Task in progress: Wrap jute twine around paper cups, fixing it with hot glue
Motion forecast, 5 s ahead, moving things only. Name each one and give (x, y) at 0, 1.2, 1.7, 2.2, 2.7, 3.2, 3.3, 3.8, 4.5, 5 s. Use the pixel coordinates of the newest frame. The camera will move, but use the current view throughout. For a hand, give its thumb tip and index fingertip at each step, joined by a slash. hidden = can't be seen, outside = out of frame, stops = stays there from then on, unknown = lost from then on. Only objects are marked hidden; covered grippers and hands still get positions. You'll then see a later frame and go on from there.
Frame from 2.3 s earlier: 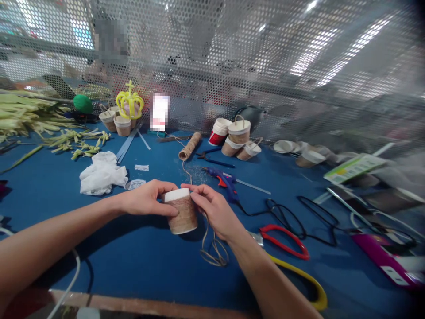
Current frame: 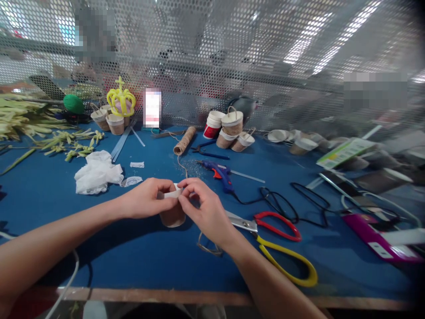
twine-wrapped paper cup: (172, 209) (176, 184) (180, 183) (177, 181) (176, 181) (177, 181) (177, 181) (177, 182) (177, 180) (180, 183)
blue hot glue gun: (221, 174) (220, 170) (225, 168) (214, 188) (211, 191) (211, 189) (212, 189) (212, 189) (211, 192) (219, 186)
jute twine strand: (208, 245) (190, 235) (189, 235) (188, 233) (189, 235) stops
left hand: (178, 201)/(174, 205) (171, 188)/(166, 195) (172, 186)/(169, 192) (172, 182)/(171, 190) (173, 183)/(179, 179) (173, 184)/(178, 180) stops
right hand: (182, 196)/(184, 201) (219, 169)/(220, 167) (209, 173)/(209, 178) (207, 194)/(203, 198) (207, 196)/(201, 198) (207, 191)/(200, 197) (208, 190)/(201, 197) (206, 190)/(202, 197) (208, 199)/(201, 200) (214, 197)/(204, 195)

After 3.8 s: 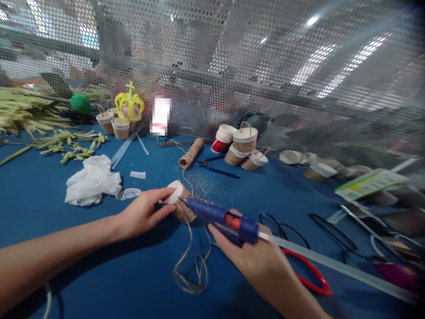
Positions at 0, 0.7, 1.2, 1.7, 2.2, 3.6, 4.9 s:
blue hot glue gun: (225, 221) (222, 223) (232, 215) (232, 215) (229, 219) (232, 214) (229, 210)
right hand: (216, 219)/(211, 228) (218, 231)/(209, 231) (224, 228)/(211, 223) (226, 225)/(210, 222) (230, 231)/(207, 227) (224, 226)/(210, 220) (222, 220)/(212, 217)

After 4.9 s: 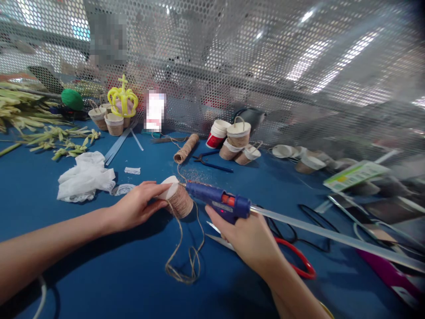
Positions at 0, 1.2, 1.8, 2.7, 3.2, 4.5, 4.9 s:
twine-wrapped paper cup: (178, 198) (175, 198) (174, 197) (181, 227) (177, 235) (168, 240) (171, 203)
blue hot glue gun: (220, 201) (223, 182) (226, 186) stops
jute twine strand: (184, 267) (183, 264) (204, 255) (211, 259) (212, 262) (202, 277) (198, 266)
left hand: (167, 201)/(175, 191) (165, 199)/(172, 193) (165, 200)/(174, 194) (171, 221)/(184, 213) (166, 220)/(176, 218) (169, 232)/(172, 235) (168, 203)/(167, 210)
right hand: (214, 211)/(204, 208) (221, 180)/(223, 189) (191, 196)/(192, 204) (196, 202)/(200, 209) (194, 212)/(202, 218) (181, 227)/(184, 239) (186, 214)/(187, 223)

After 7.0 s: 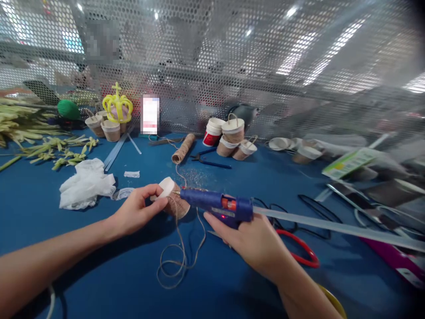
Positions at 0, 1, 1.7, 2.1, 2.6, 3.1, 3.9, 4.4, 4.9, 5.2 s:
blue hot glue gun: (220, 205) (213, 212) (214, 212) (214, 211) (214, 212) (221, 205) (221, 205) (216, 211) (222, 197) (222, 200)
right hand: (210, 214)/(205, 215) (206, 215)/(207, 222) (208, 214)/(204, 219) (212, 212)/(205, 217) (211, 217)/(201, 218) (219, 215)/(205, 212) (213, 208)/(208, 215) (215, 221)/(199, 219) (217, 207)/(210, 206) (211, 205)/(209, 212)

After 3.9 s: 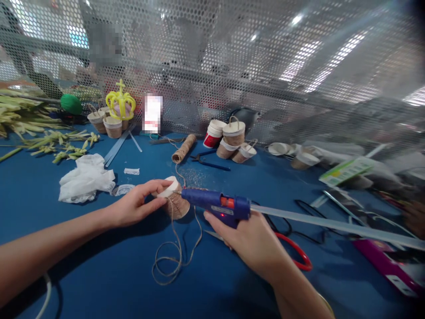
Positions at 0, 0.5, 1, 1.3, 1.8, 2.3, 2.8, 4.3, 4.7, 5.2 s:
right hand: (211, 207)/(206, 214) (212, 221)/(197, 218) (215, 207)/(208, 206) (209, 204)/(207, 211) (210, 203)/(207, 216) (205, 214)/(225, 235) (208, 208)/(207, 214) (212, 201)/(208, 208) (212, 205)/(207, 211) (205, 207)/(224, 231)

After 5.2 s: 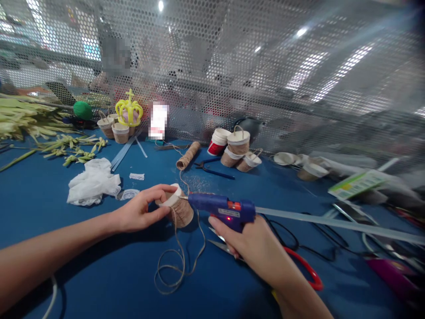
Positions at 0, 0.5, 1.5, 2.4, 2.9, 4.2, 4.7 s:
twine-wrapped paper cup: (179, 206) (179, 208) (173, 210) (181, 223) (181, 233) (177, 244) (170, 240)
blue hot glue gun: (225, 209) (223, 199) (227, 202) stops
jute twine strand: (171, 269) (171, 271) (167, 275) (211, 262) (217, 266) (229, 277) (213, 282)
left hand: (169, 208)/(163, 212) (170, 209)/(164, 213) (166, 206)/(160, 210) (173, 218)/(170, 223) (174, 223)/(171, 230) (171, 226)/(173, 232) (178, 233)/(175, 230)
right hand: (209, 216)/(228, 242) (210, 208)/(217, 221) (203, 199)/(208, 206) (196, 210)/(198, 217) (197, 212)/(200, 220) (195, 225)/(195, 227) (183, 224)/(183, 228)

